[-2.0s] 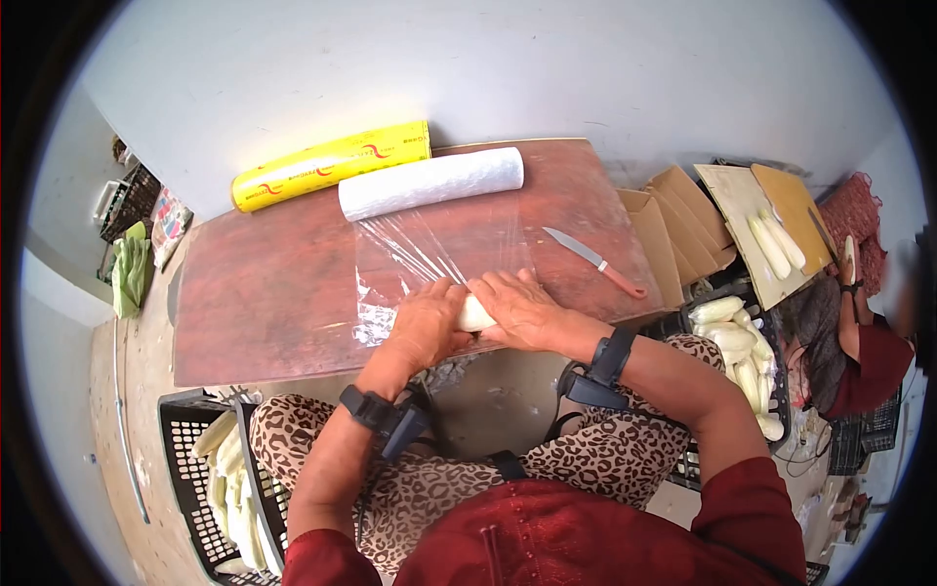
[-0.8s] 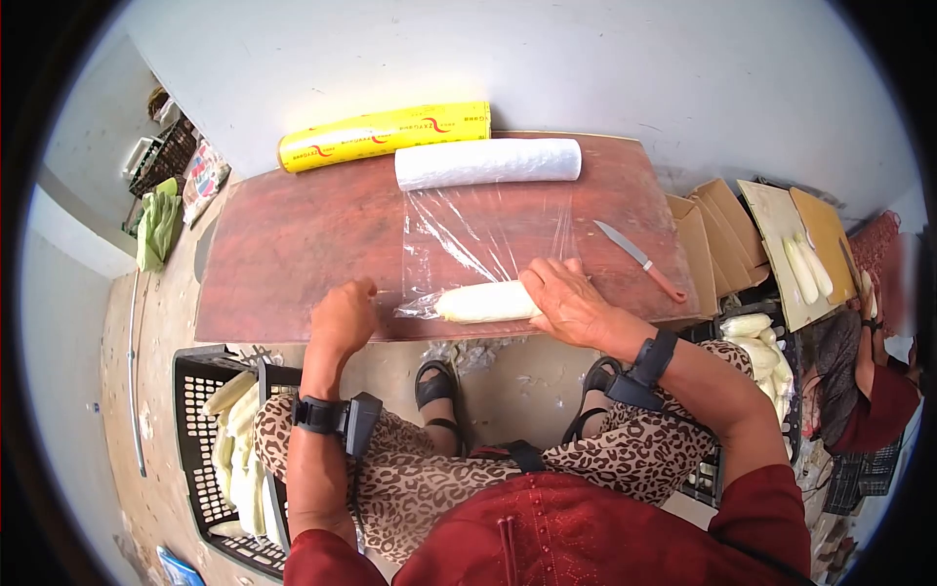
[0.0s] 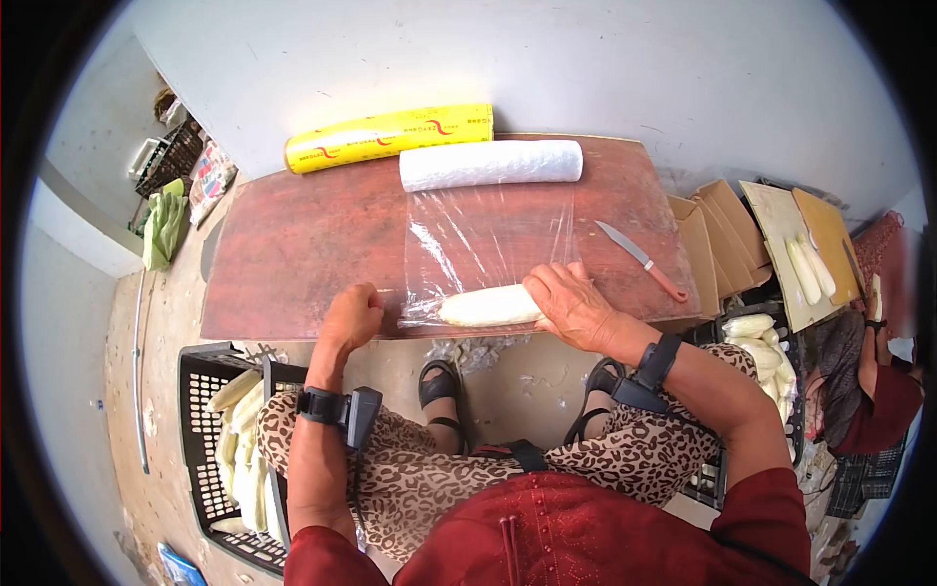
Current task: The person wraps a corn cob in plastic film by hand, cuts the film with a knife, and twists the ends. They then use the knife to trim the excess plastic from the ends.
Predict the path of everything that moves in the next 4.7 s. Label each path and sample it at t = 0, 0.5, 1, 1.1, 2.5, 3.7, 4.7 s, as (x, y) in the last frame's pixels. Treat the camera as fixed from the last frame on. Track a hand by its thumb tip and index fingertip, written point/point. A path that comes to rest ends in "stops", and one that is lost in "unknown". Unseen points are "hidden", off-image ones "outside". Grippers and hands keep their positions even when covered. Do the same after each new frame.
knife with orange-red handle: (644, 261) (644, 261) (644, 261) (644, 261) (644, 261) (641, 255) (597, 220)
left hand: (377, 311)/(377, 304) (405, 315)/(409, 307) (398, 317)/(400, 314) (395, 314)/(397, 313) (507, 335)/(515, 284) (503, 330)/(516, 284) (491, 326)/(503, 287)
right hand: (540, 323)/(532, 294) (541, 323)/(532, 293) (541, 322)/(531, 293) (541, 323)/(531, 294) (552, 311)/(555, 292) (636, 272)/(641, 265) (625, 231)/(633, 232)

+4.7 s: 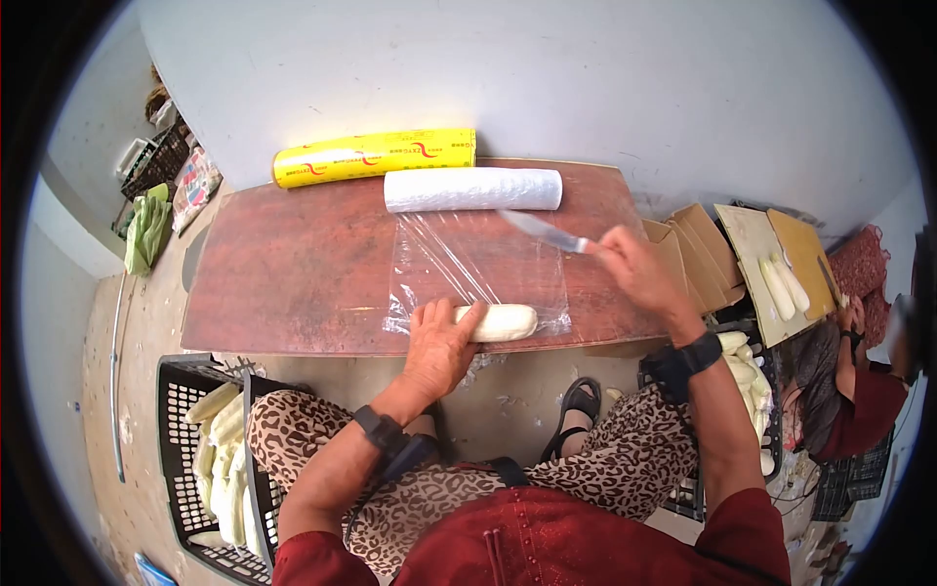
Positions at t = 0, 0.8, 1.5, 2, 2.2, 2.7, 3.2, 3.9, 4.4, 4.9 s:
knife with orange-red handle: (574, 243) (455, 287) (453, 290) (451, 288) (453, 287) (474, 287) (541, 278) (650, 279) (621, 276) (621, 276)
right hand: (600, 253)/(608, 255) (484, 290)/(487, 280) (474, 292)/(481, 285) (470, 288)/(472, 280) (473, 287)/(477, 279) (501, 286)/(509, 278) (569, 278)/(576, 270) (669, 284)/(681, 287) (587, 316)/(587, 279) (536, 334)/(530, 306)

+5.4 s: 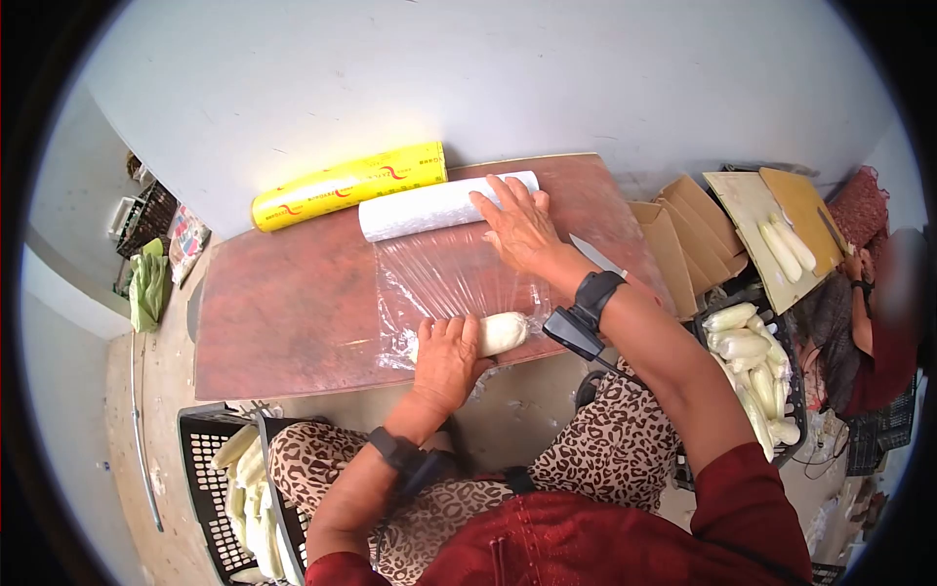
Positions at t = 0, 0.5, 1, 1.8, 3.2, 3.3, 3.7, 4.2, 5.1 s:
pale husked corn cob: (482, 335) (481, 340) (478, 345) (463, 348) (467, 386) (471, 393) (498, 451) (449, 392) (475, 388)
left hand: (486, 363)/(475, 316) (482, 368)/(473, 324) (478, 369)/(475, 329) (494, 364)/(478, 317) (479, 405)/(483, 371) (483, 414)/(488, 379) (494, 475)/(493, 447) (460, 384)/(482, 370) (467, 365)/(499, 355)
right hand: (491, 232)/(476, 195) (489, 215)/(467, 192) (488, 210)/(466, 191) (438, 260)/(431, 200) (400, 310)/(386, 279) (399, 308)/(385, 279) (397, 308)/(385, 278) (461, 270)/(452, 273) (536, 288)/(535, 286)

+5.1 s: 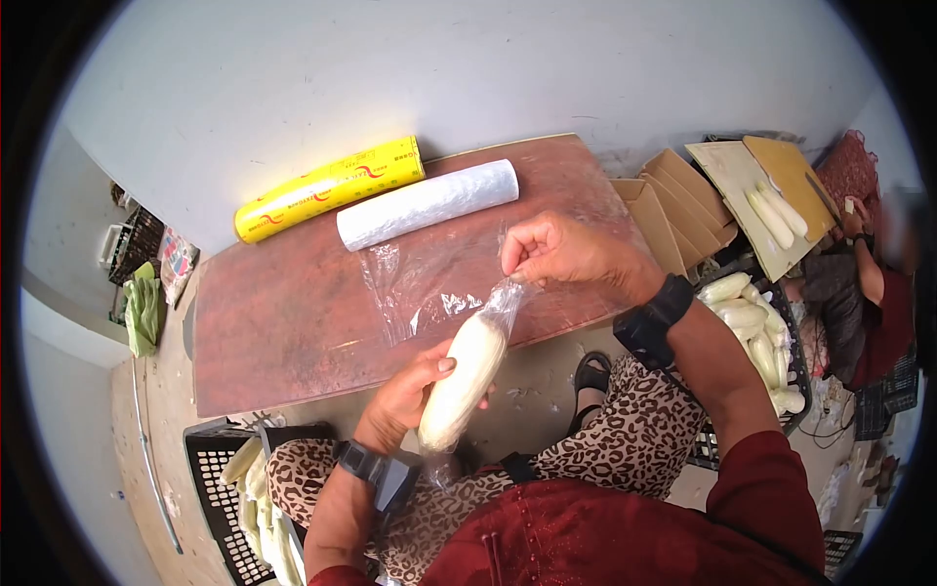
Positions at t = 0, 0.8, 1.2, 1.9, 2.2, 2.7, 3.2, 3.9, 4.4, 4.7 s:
pale husked corn cob: (463, 382) (468, 396) (476, 390) (473, 385) (481, 389) (482, 390) (484, 388) (481, 393) (471, 399) (467, 392)
left hand: (451, 360)/(485, 346) (468, 377)/(490, 352) (491, 373)/(497, 337) (500, 369)/(495, 333) (518, 383)/(507, 337) (522, 383)/(507, 337) (522, 381)/(506, 334) (519, 386)/(499, 337) (507, 387)/(491, 342) (498, 373)/(489, 343)
right hand: (516, 275)/(514, 274) (510, 333)/(478, 291) (516, 308)/(506, 300) (521, 310)/(502, 270) (509, 327)/(492, 282) (529, 311)/(508, 289) (532, 303)/(518, 287) (530, 315)/(519, 295) (567, 286)/(560, 275) (537, 306)/(522, 271)

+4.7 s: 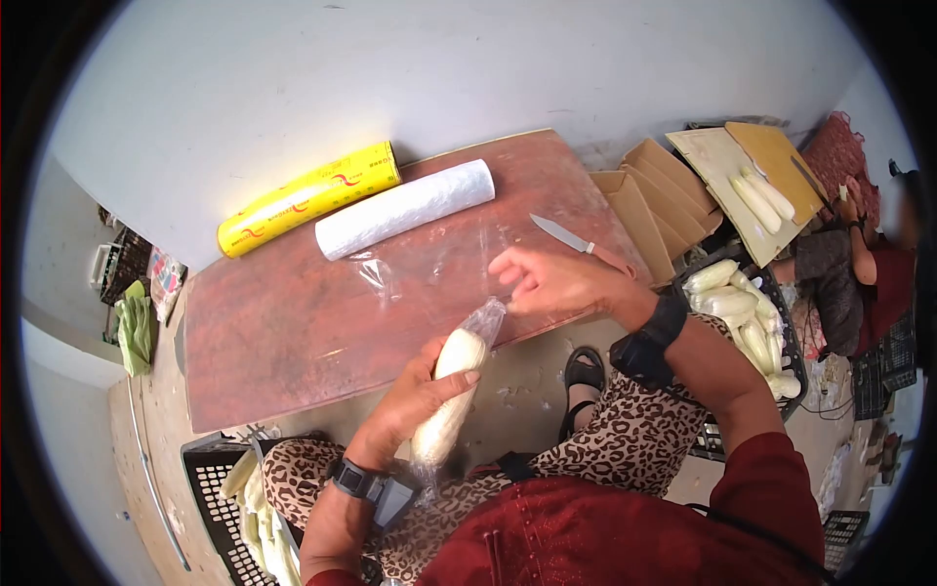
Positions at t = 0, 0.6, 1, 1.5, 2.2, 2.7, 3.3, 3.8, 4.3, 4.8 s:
pale husked corn cob: (449, 396) (465, 396) (459, 406) (459, 402) (457, 405) (451, 404) (453, 397) (467, 382) (452, 395) (455, 388)
left hand: (478, 375)/(470, 345) (503, 388)/(487, 346) (494, 397)/(482, 353) (494, 392)/(482, 348) (490, 395)/(481, 353) (482, 386)/(477, 350) (486, 395)/(468, 337) (488, 403)/(468, 339) (470, 377)/(472, 353) (472, 377)/(474, 343)
right hand: (516, 305)/(500, 271) (510, 321)/(495, 298) (545, 277)/(537, 266) (503, 330)/(484, 307) (546, 274)/(541, 271) (508, 319)/(505, 313) (503, 270)/(507, 280) (498, 320)/(505, 323) (506, 307)/(505, 308) (511, 298)/(506, 298)

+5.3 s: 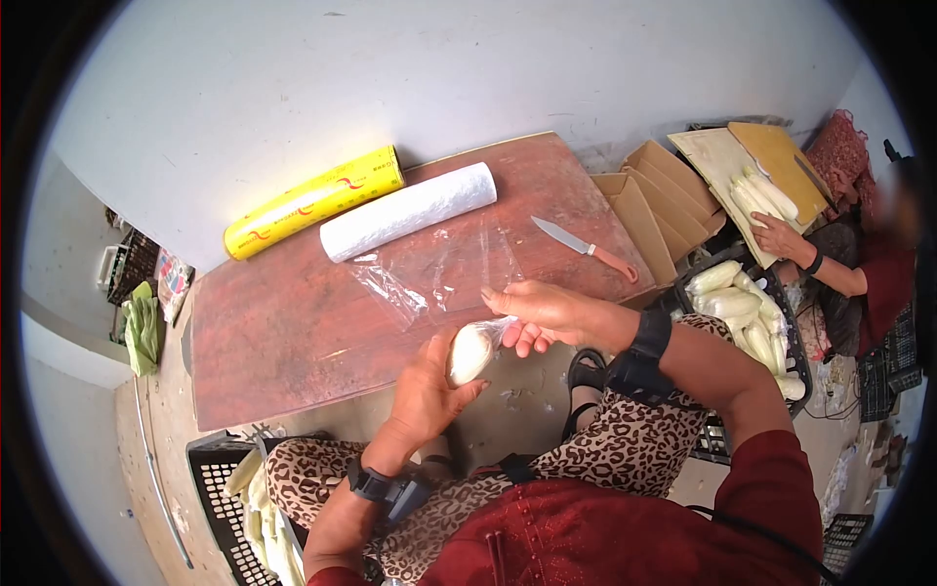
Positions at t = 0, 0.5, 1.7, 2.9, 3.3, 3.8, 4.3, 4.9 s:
pale husked corn cob: (466, 365) (460, 379) (469, 403) (447, 379) (460, 361) (459, 365) (459, 393) (462, 401)
left hand: (482, 385)/(458, 332) (480, 374)/(470, 336) (485, 399)/(492, 361) (466, 363)/(455, 330) (480, 378)/(456, 335) (479, 377)/(464, 334) (452, 350)/(483, 349) (451, 338)/(483, 354)
right hand: (483, 292)/(496, 314) (492, 320)/(492, 319) (493, 332)/(492, 330) (477, 314)/(479, 289) (480, 282)/(487, 327) (488, 324)/(486, 321) (486, 320)/(483, 318) (479, 345)/(477, 342)

